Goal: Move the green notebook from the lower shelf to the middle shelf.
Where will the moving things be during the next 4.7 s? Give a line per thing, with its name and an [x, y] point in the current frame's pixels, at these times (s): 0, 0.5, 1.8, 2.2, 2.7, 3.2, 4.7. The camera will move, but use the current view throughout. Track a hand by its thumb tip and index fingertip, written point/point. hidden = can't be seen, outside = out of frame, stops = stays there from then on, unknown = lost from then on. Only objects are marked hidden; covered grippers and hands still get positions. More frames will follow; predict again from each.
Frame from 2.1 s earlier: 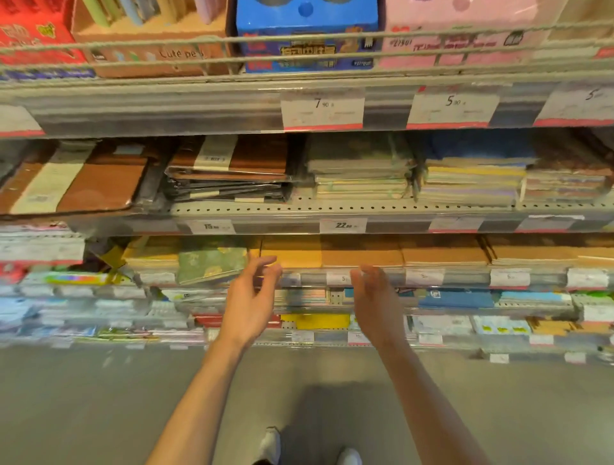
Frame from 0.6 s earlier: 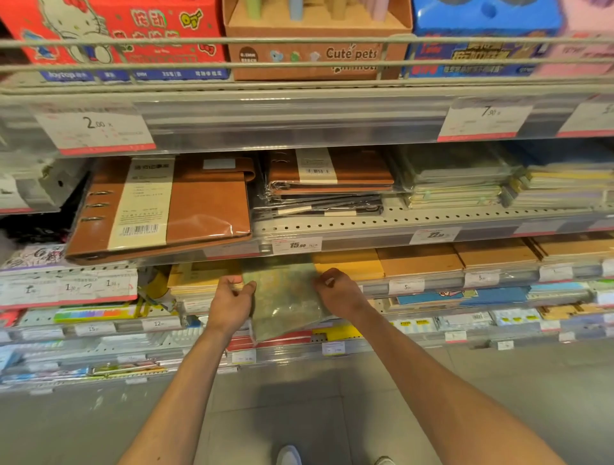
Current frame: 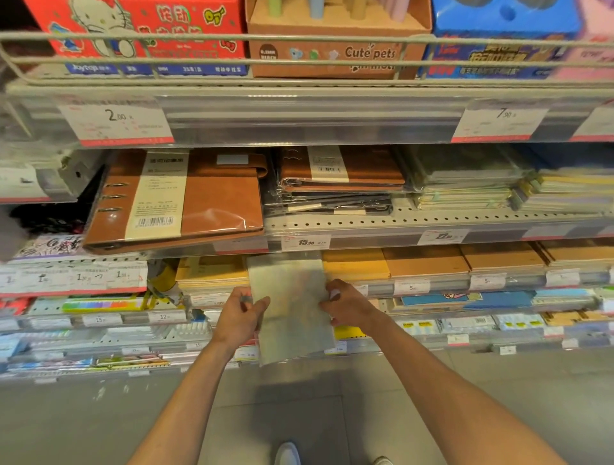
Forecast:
green floral notebook: [291, 307] [341, 318] [506, 252] [523, 222] [527, 206] [528, 178] [484, 161]
left hand: [269, 299]/[259, 297] [317, 320]/[307, 316] [466, 218]/[433, 206] [486, 207]/[448, 177] [480, 224]/[452, 188] [491, 182]/[451, 155] [453, 169]/[424, 168]
right hand: [321, 307]/[320, 294] [365, 319]/[365, 308] [536, 248]/[521, 250] [552, 202]/[530, 201] [562, 213]/[541, 212] [586, 178]/[559, 177] [526, 166]/[534, 157]

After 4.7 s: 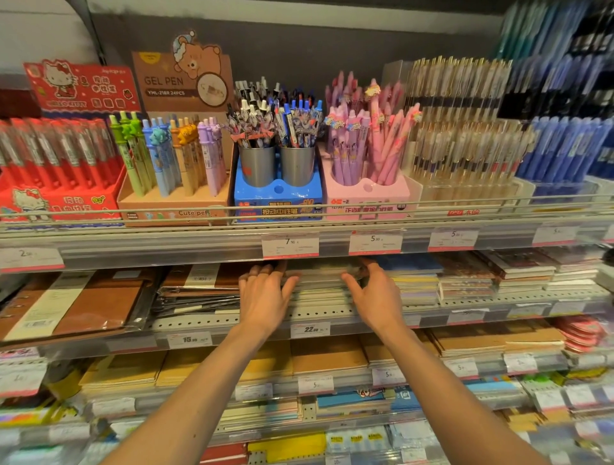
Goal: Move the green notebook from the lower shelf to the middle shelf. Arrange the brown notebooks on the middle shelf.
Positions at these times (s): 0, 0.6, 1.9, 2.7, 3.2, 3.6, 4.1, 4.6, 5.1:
brown leather notebook with paper band: [75, 304] [75, 304] [75, 304] [60, 305] [69, 309] [66, 320] [164, 313] [201, 297] [203, 297]
left hand: [294, 276]/[283, 276] [298, 280]/[287, 286] [191, 397]/[196, 384] outside [3, 319]/[19, 309] outside/[17, 315] [107, 310]/[120, 308] [141, 301]/[132, 276] [178, 326]/[175, 283]
right hand: [344, 272]/[358, 265] [346, 273]/[358, 269] [285, 397]/[285, 399] [121, 293]/[124, 310] [118, 298]/[134, 293] [119, 309]/[132, 302] [215, 315]/[212, 312] [250, 294]/[252, 297] [225, 331]/[256, 294]

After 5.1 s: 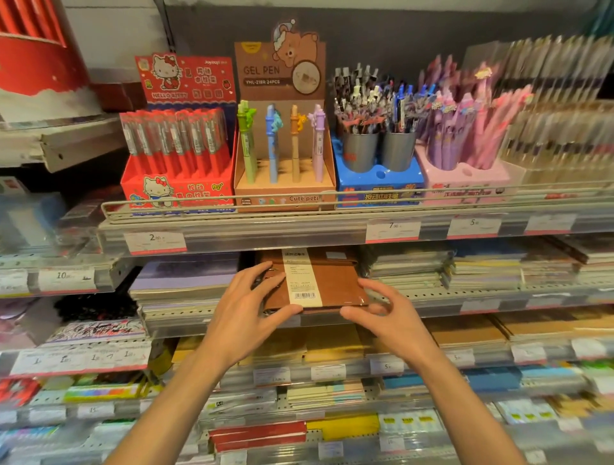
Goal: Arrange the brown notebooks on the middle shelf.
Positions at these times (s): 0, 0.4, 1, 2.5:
brown leather notebook with paper band: [313, 279] [308, 261] [304, 258] [301, 259]
left hand: [298, 305]/[282, 266] [287, 274]/[269, 250] [279, 267]/[263, 252] [275, 275]/[260, 250]
right hand: [343, 310]/[358, 276] [333, 273]/[342, 256] [329, 269]/[342, 251] [325, 277]/[352, 249]

